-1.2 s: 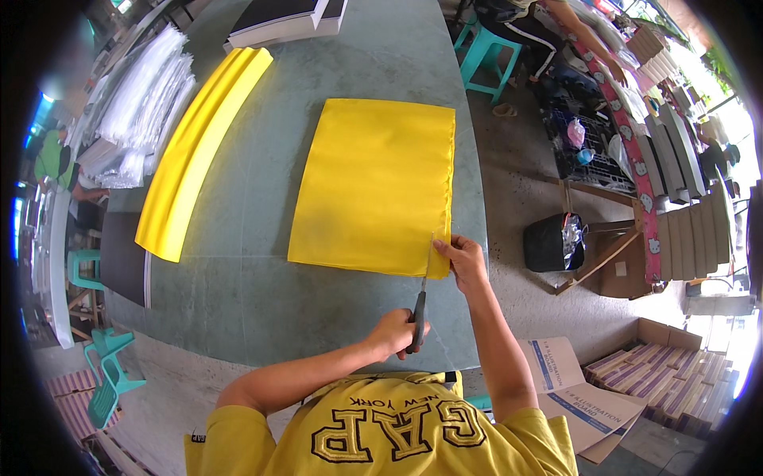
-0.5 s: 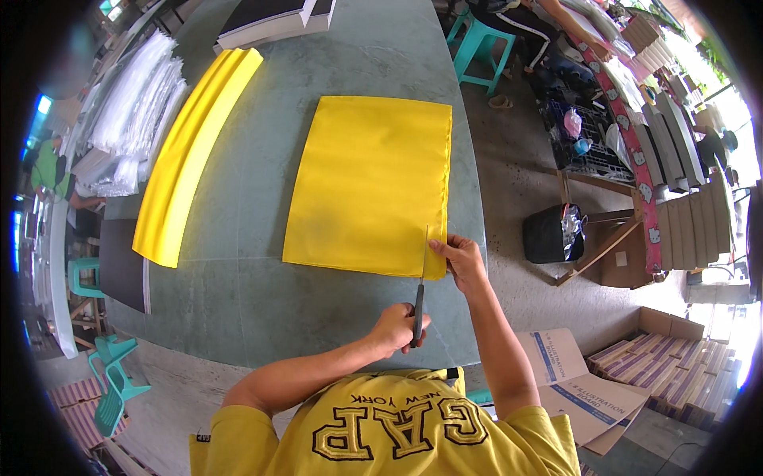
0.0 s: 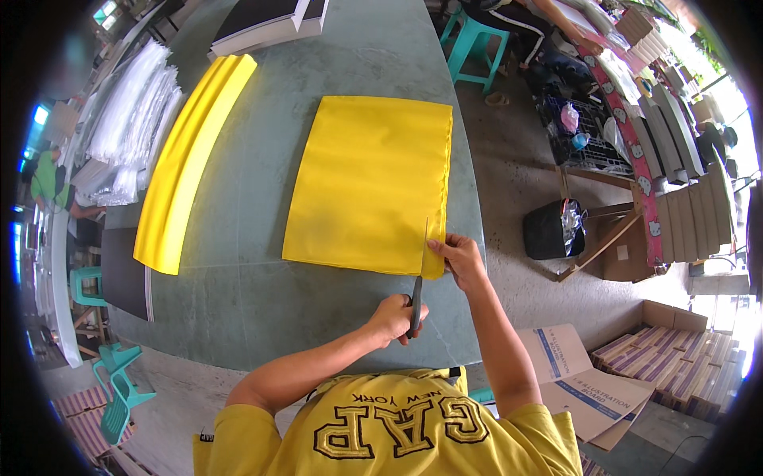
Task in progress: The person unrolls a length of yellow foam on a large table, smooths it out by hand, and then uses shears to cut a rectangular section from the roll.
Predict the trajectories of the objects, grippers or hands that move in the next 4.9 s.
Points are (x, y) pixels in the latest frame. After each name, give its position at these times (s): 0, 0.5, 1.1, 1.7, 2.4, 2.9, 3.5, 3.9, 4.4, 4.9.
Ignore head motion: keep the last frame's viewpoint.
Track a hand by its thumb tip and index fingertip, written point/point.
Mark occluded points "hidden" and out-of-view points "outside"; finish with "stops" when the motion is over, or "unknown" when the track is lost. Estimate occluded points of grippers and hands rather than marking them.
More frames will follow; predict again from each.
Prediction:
yellow folded sheet stack: (372, 184) (374, 182) (396, 208) (416, 170) (380, 197) (371, 167) stops
black-handled scissors: (418, 283) (417, 285) (331, 306) (262, 250) (380, 213) (283, 296) (332, 291) (337, 294) stops
left hand: (425, 310)/(418, 320) (423, 313)/(416, 320) (308, 336)/(306, 328) (237, 268)/(231, 260) (355, 234)/(350, 216) (306, 319)/(306, 314) (345, 318)/(346, 326) (348, 322)/(344, 334) (352, 323)/(349, 331) (352, 323)/(350, 331)
right hand: (429, 242)/(428, 242) (429, 242)/(428, 242) (527, 165)/(487, 187) (496, 209)/(489, 205) (372, 286)/(370, 278) (333, 250)/(335, 246) (333, 249)/(336, 249) (337, 252)/(342, 253) stops

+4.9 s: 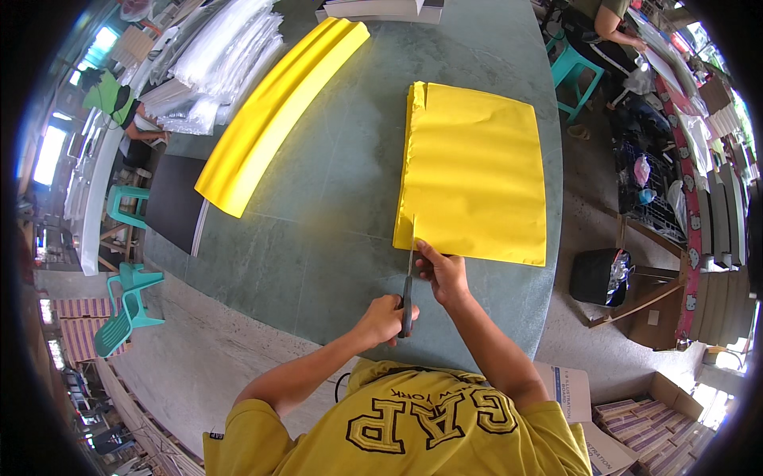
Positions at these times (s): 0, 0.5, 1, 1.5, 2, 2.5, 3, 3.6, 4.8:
yellow folded sheet stack: (473, 171) (474, 172) (474, 171) (469, 176) (466, 178) (462, 181) (463, 183) (465, 185) hidden

